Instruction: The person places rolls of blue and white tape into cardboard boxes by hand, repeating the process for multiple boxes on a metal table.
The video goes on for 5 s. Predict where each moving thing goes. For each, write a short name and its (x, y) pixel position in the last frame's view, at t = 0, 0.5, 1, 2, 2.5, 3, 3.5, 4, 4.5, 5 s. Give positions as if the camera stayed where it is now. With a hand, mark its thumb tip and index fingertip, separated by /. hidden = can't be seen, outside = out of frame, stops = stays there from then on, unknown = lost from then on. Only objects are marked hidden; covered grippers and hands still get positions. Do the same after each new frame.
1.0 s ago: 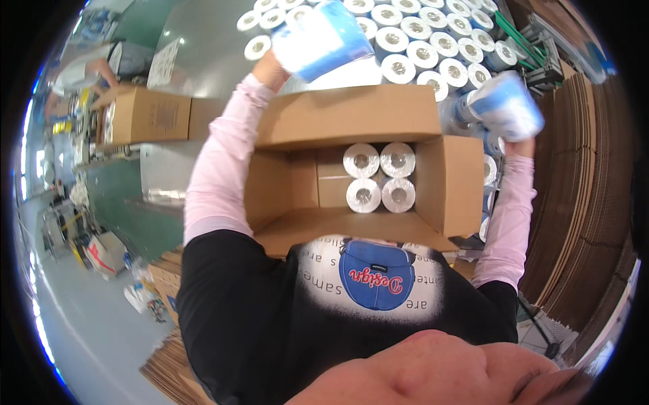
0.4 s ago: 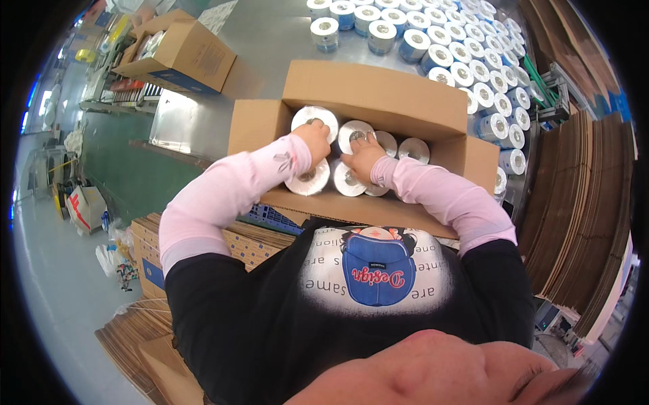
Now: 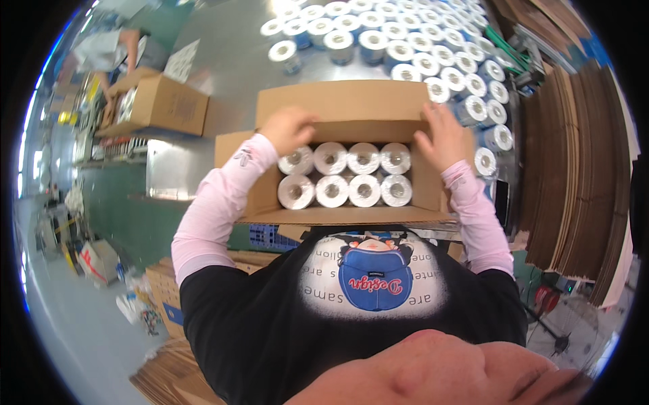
pair of blue and white rolls: hidden (391, 69) (377, 83) (275, 176) (285, 171) stops
pair of blue and white rolls: hidden hidden (463, 128) (350, 159) (326, 174) stops
pair of blue and white rolls: hidden hidden hidden hidden hidden (410, 92) (401, 96) (389, 58) (360, 175) (365, 169)
pair of blue and white rolls: hidden hidden hidden hidden hidden hidden (442, 97) (443, 113) (407, 170) (405, 162)
left hand: (309, 133)/(317, 118) (387, 89)/(392, 72) (381, 89)/(379, 81) (271, 182)/(279, 160) (304, 128)/(313, 118) (417, 103)/(409, 87) (401, 106)/(404, 95) (381, 54)/(394, 51) (354, 191)/(367, 177) (368, 69)/(370, 60)
right hand: (416, 134)/(418, 109) (481, 163)/(481, 151) (465, 134)/(460, 119) (364, 167)/(350, 147) (407, 133)/(407, 109) (457, 115)/(460, 102) (436, 103)/(437, 94) (458, 141)/(459, 133) (412, 183)/(406, 172) (484, 117)/(477, 100)

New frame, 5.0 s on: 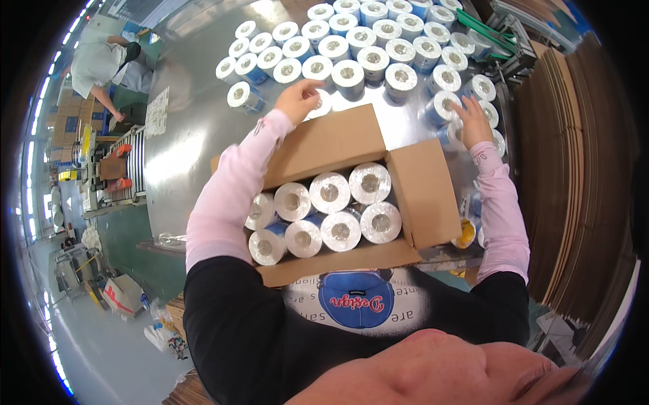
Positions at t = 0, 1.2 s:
pair of blue and white rolls: (315, 97) (245, 142)
pair of blue and white rolls: (451, 117) (477, 105)
left hand: (318, 104)/(320, 90) (240, 152)/(248, 123)
right hand: (465, 123)/(453, 105) (478, 116)/(475, 105)

